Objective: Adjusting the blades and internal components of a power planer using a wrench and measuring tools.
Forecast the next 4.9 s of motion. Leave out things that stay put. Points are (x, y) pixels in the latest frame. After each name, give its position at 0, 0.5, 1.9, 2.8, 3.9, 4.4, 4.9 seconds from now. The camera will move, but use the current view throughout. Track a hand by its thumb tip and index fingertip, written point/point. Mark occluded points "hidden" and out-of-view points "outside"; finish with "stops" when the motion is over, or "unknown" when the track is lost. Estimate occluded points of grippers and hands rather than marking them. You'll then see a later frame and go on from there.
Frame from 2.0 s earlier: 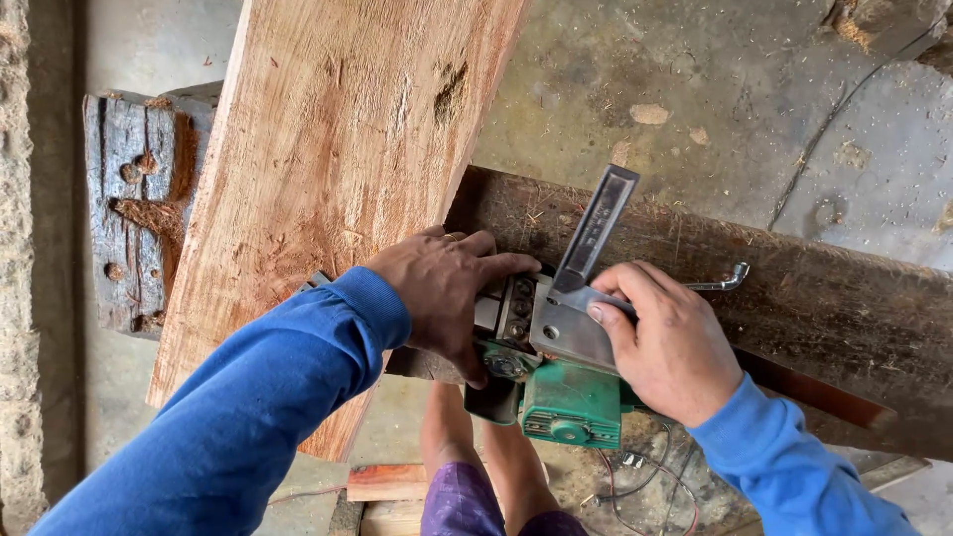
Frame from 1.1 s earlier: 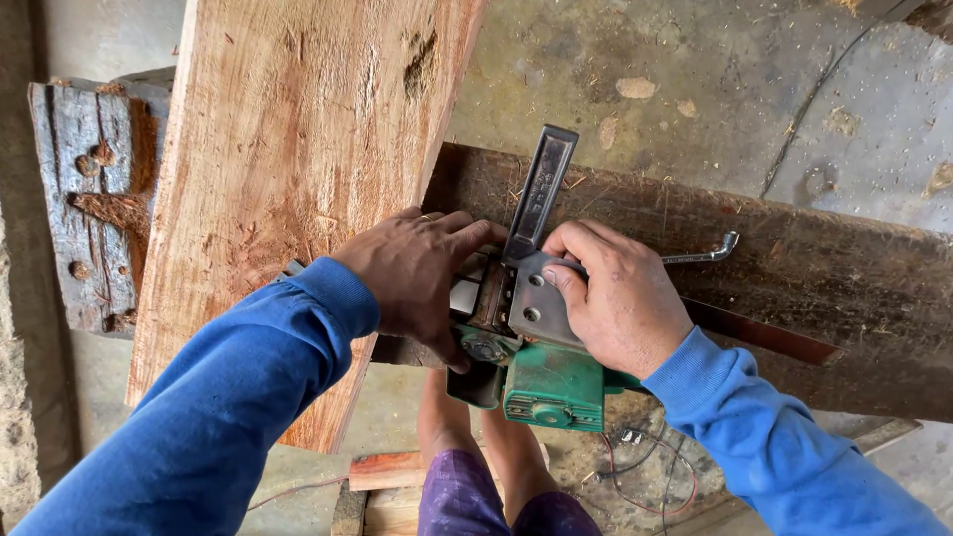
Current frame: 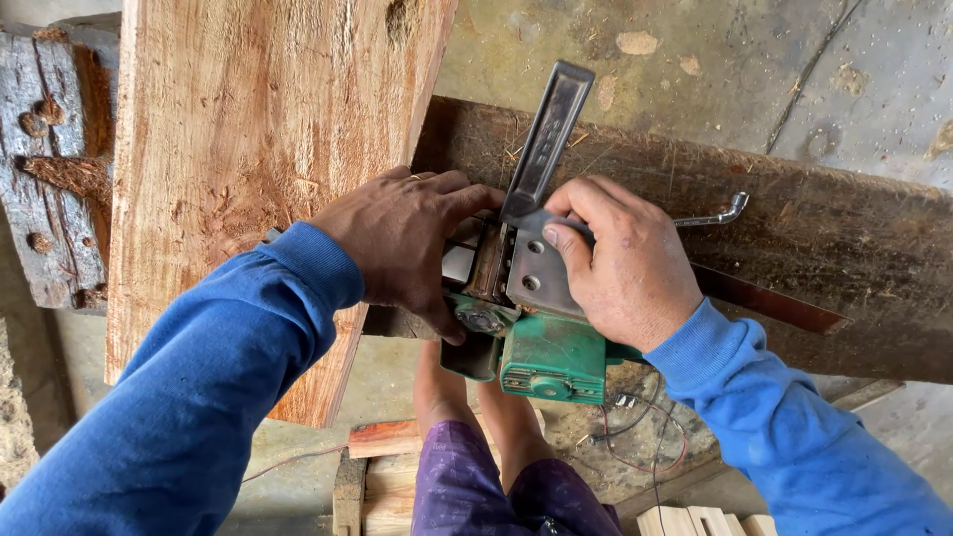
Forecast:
green electric planer: (527, 301) (532, 293) (551, 294) (548, 323) (253, 274) (286, 244) (309, 239)
try square with black handle: (529, 219) (716, 201) (716, 284) (742, 300) (289, 41) (217, 172) (217, 183)
small slotted metal plate: (271, 237) (271, 237) (581, 172) (571, 189) hidden hidden hidden
left hand: (455, 342)/(503, 193) (463, 328)/(510, 169) (559, 171)/(550, 150) (399, 217)/(407, 207) (226, 357)/(158, 248) (230, 341)/(199, 188) (255, 341)/(215, 188)
right hand: (549, 232)/(559, 219) (701, 214)/(744, 208) (661, 302)/(698, 301) (677, 311)/(706, 302) (290, 65)/(321, 40) (242, 162)/(231, 137) (243, 175)/(236, 154)

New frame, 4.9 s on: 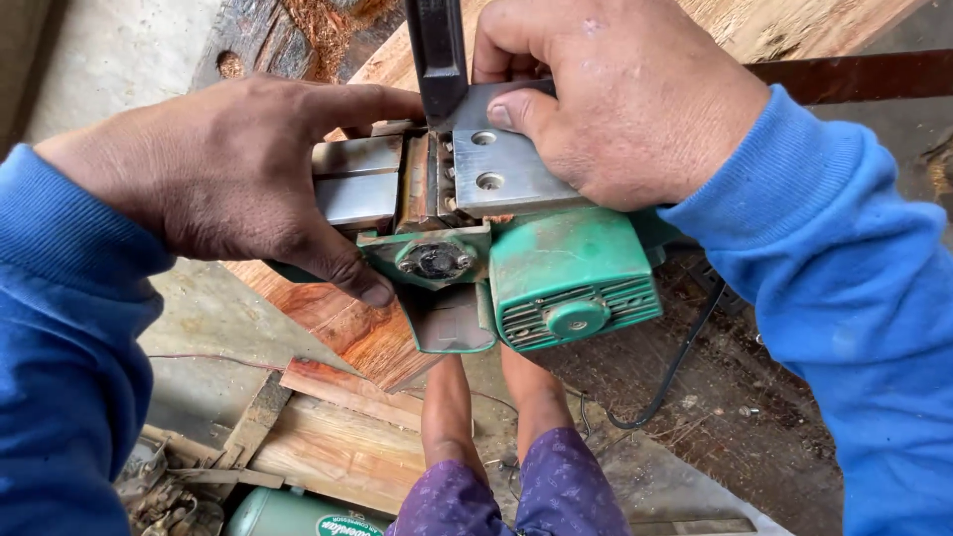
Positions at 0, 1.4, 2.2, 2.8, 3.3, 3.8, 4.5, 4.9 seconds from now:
green electric planer: (499, 220) (467, 224) (448, 219) (441, 227) (440, 233) (466, 219) (466, 233) (462, 240)
try square with black handle: (454, 107) (465, 155) (365, 157) (353, 166) (359, 170) (415, 91) (455, 15) (442, 26)
left hand: (386, 309)/(414, 102) (346, 300)/(403, 101) (338, 290)/(375, 120) (334, 295)/(401, 107) (314, 292)/(391, 99) (350, 293)/(398, 82) (388, 260)/(448, 102) (384, 268)/(449, 113)
right hand: (490, 115)/(500, 87) (519, 155)/(510, 120) (420, 162)/(410, 128) (417, 178)/(396, 137) (420, 187)/(402, 146) (491, 123)/(482, 100) (509, 34)/(509, 1) (497, 50)/(496, 10)

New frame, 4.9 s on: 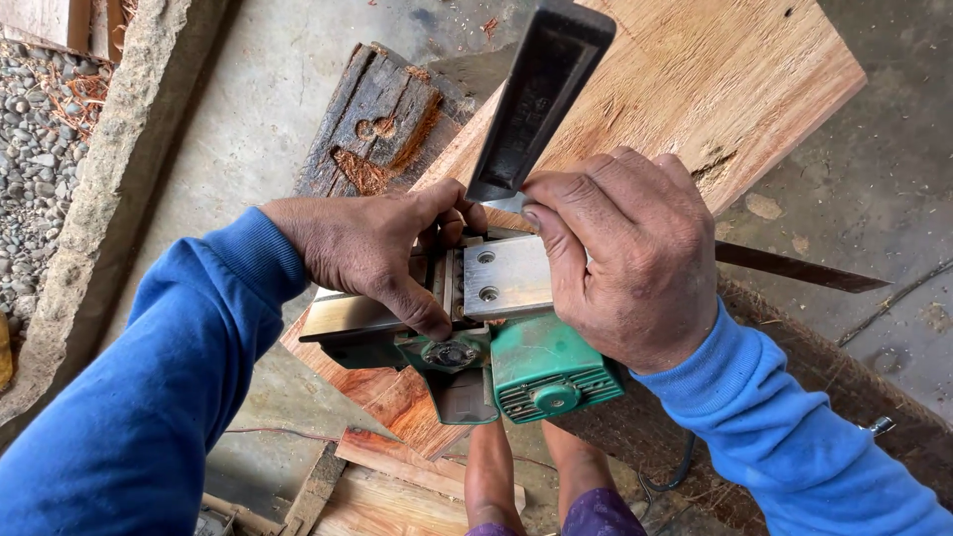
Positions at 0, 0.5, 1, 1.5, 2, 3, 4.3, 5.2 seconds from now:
green electric planer: (491, 322) (491, 326) (491, 326) (490, 325) (491, 324) (500, 323) (506, 330) (512, 329)
try square with black handle: (500, 195) (498, 198) (502, 196) (500, 193) (497, 195) (486, 255) (524, 231) (506, 238)
left hand: (437, 341)/(480, 229) (442, 343)/(466, 226) (446, 342)/(468, 228) (442, 340)/(464, 228) (443, 340)/(467, 230) (435, 398)/(480, 218) (442, 397)/(424, 251) (441, 397)/(459, 224)
right hand: (532, 208)/(534, 191) (531, 211)/(534, 191) (530, 207)/(536, 189) (528, 203)/(533, 184) (528, 210)/(529, 193) (532, 263)/(508, 245) (548, 228)/(549, 215) (540, 246)/(540, 226)

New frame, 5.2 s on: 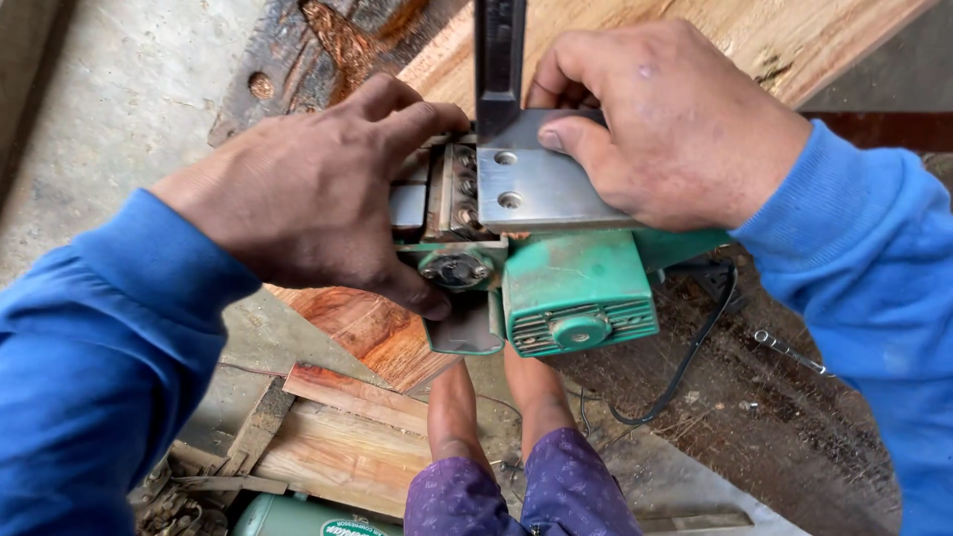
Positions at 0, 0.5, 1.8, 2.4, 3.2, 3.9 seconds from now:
green electric planer: (514, 238) (518, 242) (515, 247) (516, 249) (502, 245) (471, 241)
try square with black handle: (508, 125) (497, 125) (501, 128) (506, 130) (498, 123) (526, 172)
left hand: (431, 316)/(449, 109) (447, 312)/(452, 113) (441, 304)/(471, 129) (448, 313)/(482, 129) (431, 315)/(466, 125) (404, 305)/(425, 121)
right hand: (549, 134)/(550, 108) (538, 136)/(541, 114) (537, 143)/(545, 116) (542, 142)/(552, 117) (528, 144)/(541, 110) (576, 166)/(575, 137)

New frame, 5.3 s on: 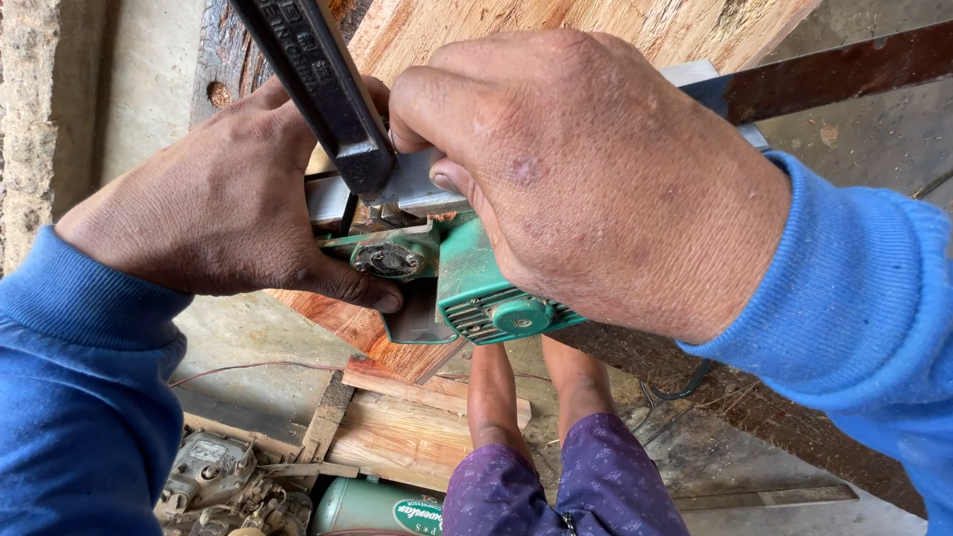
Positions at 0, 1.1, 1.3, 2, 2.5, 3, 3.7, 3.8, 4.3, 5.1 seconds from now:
green electric planer: (444, 235) (445, 236) (444, 237) (451, 240) (455, 243) (453, 244) (450, 241) (451, 239) (455, 239) (462, 241)
try square with black handle: (387, 179) (379, 185) (378, 186) (386, 175) (396, 199) (393, 202) (388, 199) (390, 198) (398, 189) (401, 195)
left hand: (368, 297)/(392, 137) (379, 297)/(401, 151) (377, 298)/(401, 156) (383, 301)/(400, 129) (387, 301)/(404, 151) (382, 303)/(403, 154) (384, 300)/(400, 130) (384, 301)/(399, 129) (386, 308)/(400, 115) (389, 301)/(417, 143)
right hand: (444, 176)/(431, 152) (445, 186)/(416, 152) (446, 187)/(417, 153) (469, 172)/(419, 143) (475, 190)/(426, 168) (468, 196)/(421, 171) (464, 196)/(432, 169) stops

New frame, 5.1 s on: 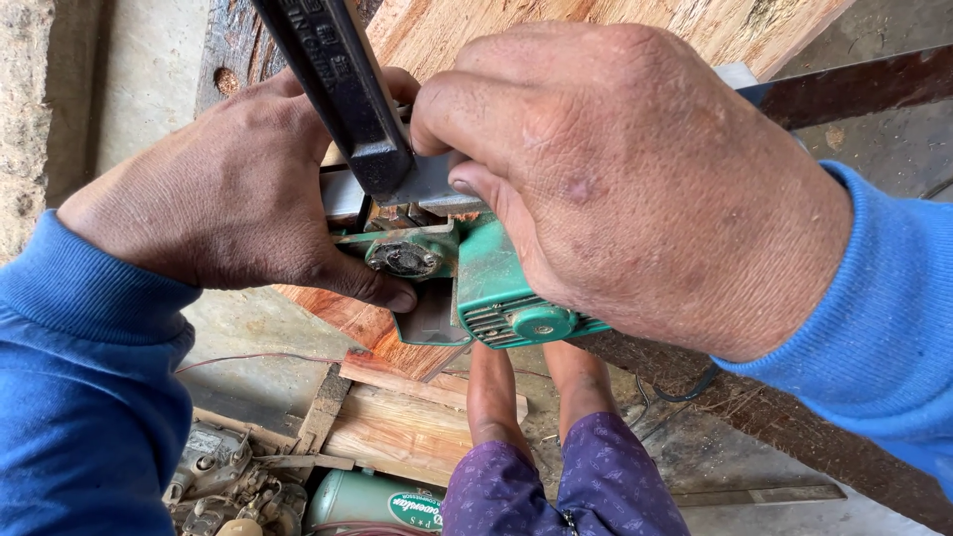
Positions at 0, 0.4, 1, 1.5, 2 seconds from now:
try square with black handle: (399, 179) (398, 180) (429, 144) (428, 97) (430, 102)
left hand: (385, 293)/(416, 131) (389, 294)/(417, 131) (397, 299)/(409, 104) (385, 325)/(377, 104) (393, 330)/(390, 106)
right hand: (466, 183)/(439, 148) (465, 182)/(439, 154) (505, 144)/(483, 113) (478, 93)/(469, 62) (476, 109)/(470, 79)

